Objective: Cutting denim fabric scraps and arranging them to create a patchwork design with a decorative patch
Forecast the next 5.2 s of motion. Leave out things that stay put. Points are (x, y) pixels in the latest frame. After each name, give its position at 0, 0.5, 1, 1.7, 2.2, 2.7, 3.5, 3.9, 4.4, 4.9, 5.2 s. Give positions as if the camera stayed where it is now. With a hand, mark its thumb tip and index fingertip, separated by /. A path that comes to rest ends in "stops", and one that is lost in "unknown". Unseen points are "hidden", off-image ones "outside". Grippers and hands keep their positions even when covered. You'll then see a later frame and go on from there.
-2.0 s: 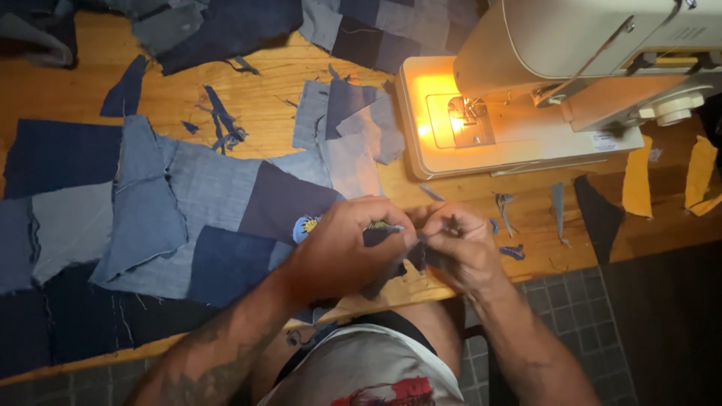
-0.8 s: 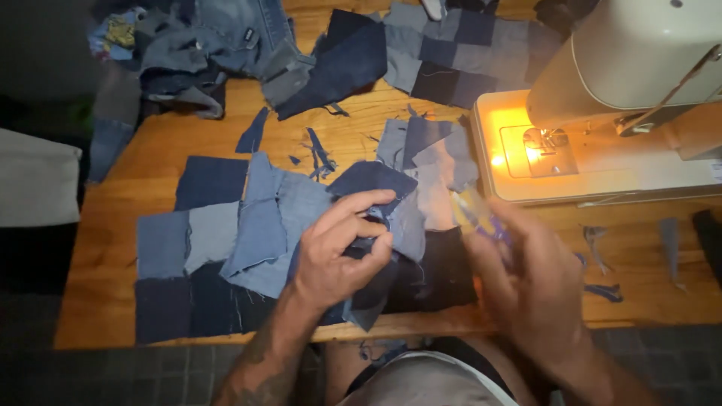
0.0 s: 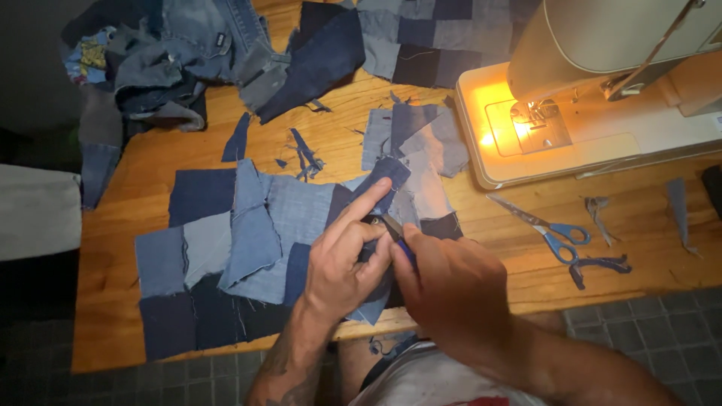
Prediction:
purple thread snips: (399, 239) (402, 238) (403, 235) (446, 214) (438, 215) (454, 207) (410, 238) stops
left hand: (387, 232)/(381, 238) (387, 229)/(384, 237) (390, 229)/(388, 235) (403, 250)/(416, 246) (409, 236)/(408, 230) (421, 256)/(414, 256) (391, 231)/(391, 232) (396, 231)/(396, 232) stops
right hand: (397, 245)/(407, 234) (396, 243)/(407, 231) (400, 242)/(410, 231) (427, 243)/(398, 227) (421, 239)/(412, 228) (422, 229)/(425, 218) (410, 252)/(426, 247) (411, 247)/(425, 251) (407, 245)/(419, 247) (411, 246)/(424, 259) (413, 245)/(424, 254)

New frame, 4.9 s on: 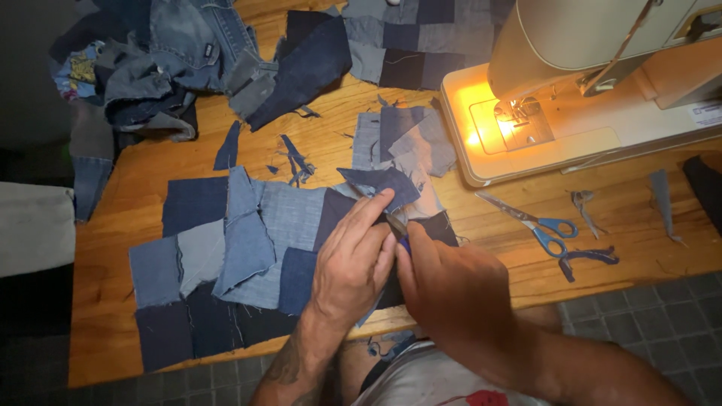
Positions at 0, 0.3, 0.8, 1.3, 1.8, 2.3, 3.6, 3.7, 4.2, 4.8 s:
left hand: (387, 233)/(389, 237) (389, 232)/(389, 236) (391, 233)/(390, 240) (392, 234)/(390, 238) (392, 234)/(390, 243) (393, 237)/(390, 244) (396, 238)/(386, 250) (396, 238)/(387, 248) (402, 238)/(394, 245) (403, 239)/(389, 254)
right hand: (403, 246)/(416, 258) (404, 245)/(415, 254) (406, 244)/(415, 249) (404, 243)/(415, 246) (406, 244)/(414, 241) (406, 244)/(417, 244) (407, 245)/(420, 254) (408, 245)/(420, 250) stops

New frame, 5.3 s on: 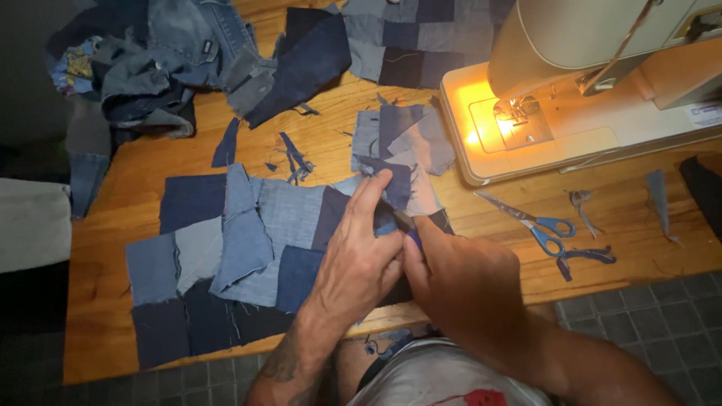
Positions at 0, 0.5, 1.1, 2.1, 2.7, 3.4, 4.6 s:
denim patchwork panel with tiger patch: (291, 233) (291, 233) (292, 231) (307, 231) (306, 230) (300, 231) (323, 240)
purple thread snips: (411, 230) (409, 224) (451, 194) (468, 181) (458, 193) (430, 229) (498, 229)
navy denim square: (386, 178) (388, 173) (383, 177) (420, 194) (398, 186) (386, 181) (310, 97)
left hand: (403, 236)/(391, 250) (408, 240)/(396, 250) (407, 244)/(402, 249) (446, 228)/(436, 225) (435, 224)/(423, 227) (413, 216)/(405, 226) (339, 111)/(335, 83)
right hand: (410, 240)/(427, 255) (409, 236)/(427, 245) (453, 215)/(436, 175) (438, 185)/(450, 173) (465, 197)/(449, 181) (426, 232)/(431, 213) (498, 245)/(505, 228)

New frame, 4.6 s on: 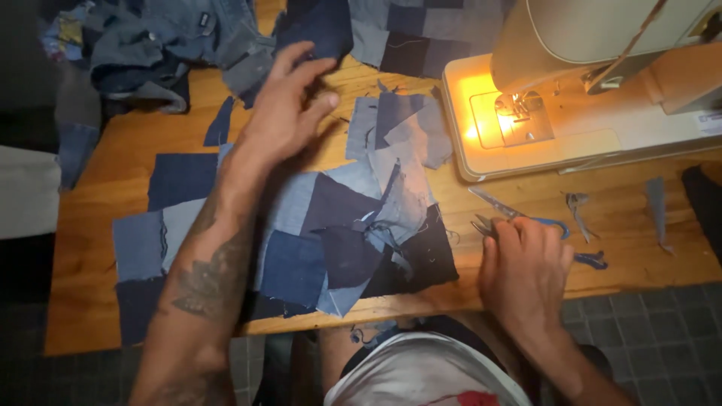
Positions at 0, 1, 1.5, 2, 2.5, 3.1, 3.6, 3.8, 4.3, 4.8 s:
denim patchwork panel with tiger patch: (310, 229) (317, 239) (334, 243) (309, 248) (305, 250) (304, 251) (340, 254) (325, 246) (371, 249) (349, 237)
purple thread snips: (490, 229) hidden hidden hidden (514, 249) stops
navy denim square: (307, 81) (324, 112) stops
left hand: (334, 97)/(331, 68) (395, 319)/(401, 320) (413, 318)/(425, 306) (368, 259)/(364, 262) (370, 273)/(365, 266) (393, 313)/(395, 310) (464, 362)/(459, 324) (409, 256)/(399, 222) (370, 227)/(346, 229) (330, 266)/(338, 272)
right hand: (488, 246)/(496, 228) (462, 247)/(455, 251) (476, 275)/(473, 271) (436, 227)/(430, 227) (407, 282)/(411, 273) (410, 290)/(411, 270) (466, 296)/(466, 273) (464, 295)/(465, 273) (466, 262)/(470, 239) (421, 218)/(428, 214)

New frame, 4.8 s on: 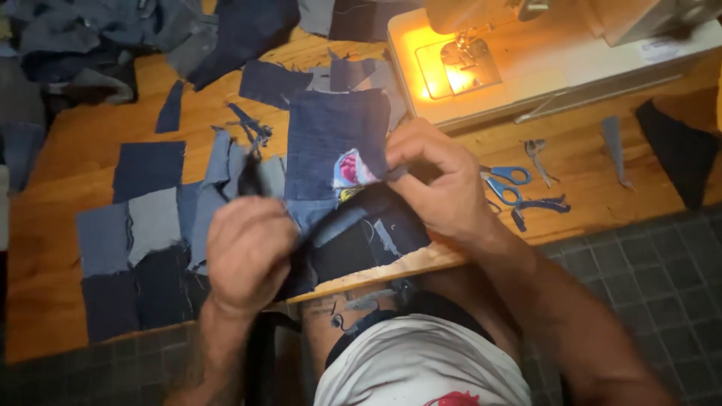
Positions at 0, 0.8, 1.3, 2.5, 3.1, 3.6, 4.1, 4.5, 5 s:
denim patchwork panel with tiger patch: (302, 197) (303, 213) (315, 214) (313, 215) (185, 138) (203, 162) (221, 169) (178, 179) (178, 179)
light blue denim scrap: (381, 88) (381, 88) (381, 88) (381, 88) (381, 88) (381, 88) (361, 82) (308, 87) (276, 185)
left hand: (284, 227)/(293, 233) (376, 182)/(380, 174) (391, 185)/(387, 184) (379, 201)/(387, 177) unknown
right hand: (373, 171)/(378, 164) (396, 183)/(385, 152) (418, 195)/(409, 169) (414, 230)/(409, 200) (250, 51)/(271, 68) (343, 166)/(326, 168) (365, 53)/(357, 51) (288, 66)/(284, 45) (305, 176)/(291, 139)

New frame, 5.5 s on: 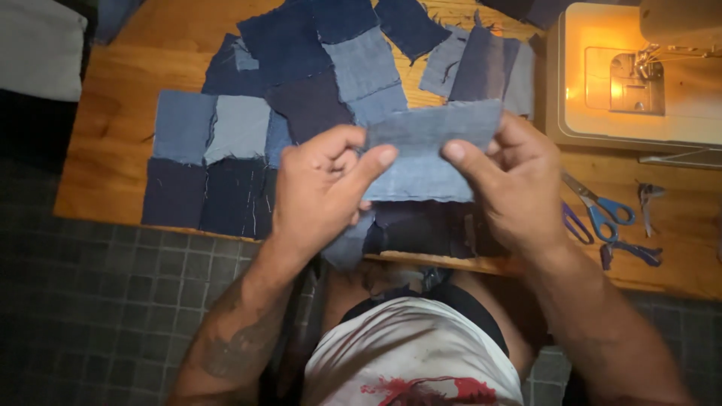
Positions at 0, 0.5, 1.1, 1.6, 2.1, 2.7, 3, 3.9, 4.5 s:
denim patchwork panel with tiger patch: (338, 101) (356, 132) (358, 131) (361, 138) (352, 130) (347, 107) (357, 104) (374, 104) (365, 122)
light blue denim scrap: (429, 152) (533, 187) hidden hidden hidden hidden hidden hidden hidden
left hand: (386, 149)/(363, 168) (385, 245)/(378, 233) (392, 251)/(382, 209) (347, 240)/(345, 234) (308, 206)/(303, 196) (336, 190)/(351, 165) (391, 206)/(380, 190) (378, 192)/(375, 184) (379, 200)/(367, 195)
right hand: (451, 147)/(456, 125) (537, 216)/(547, 205) (450, 235)/(447, 208) (414, 265)/(418, 268) (393, 216)/(395, 217) (382, 180)/(388, 175) (386, 183)/(391, 182) (427, 185)/(431, 175) (429, 190)/(444, 181)

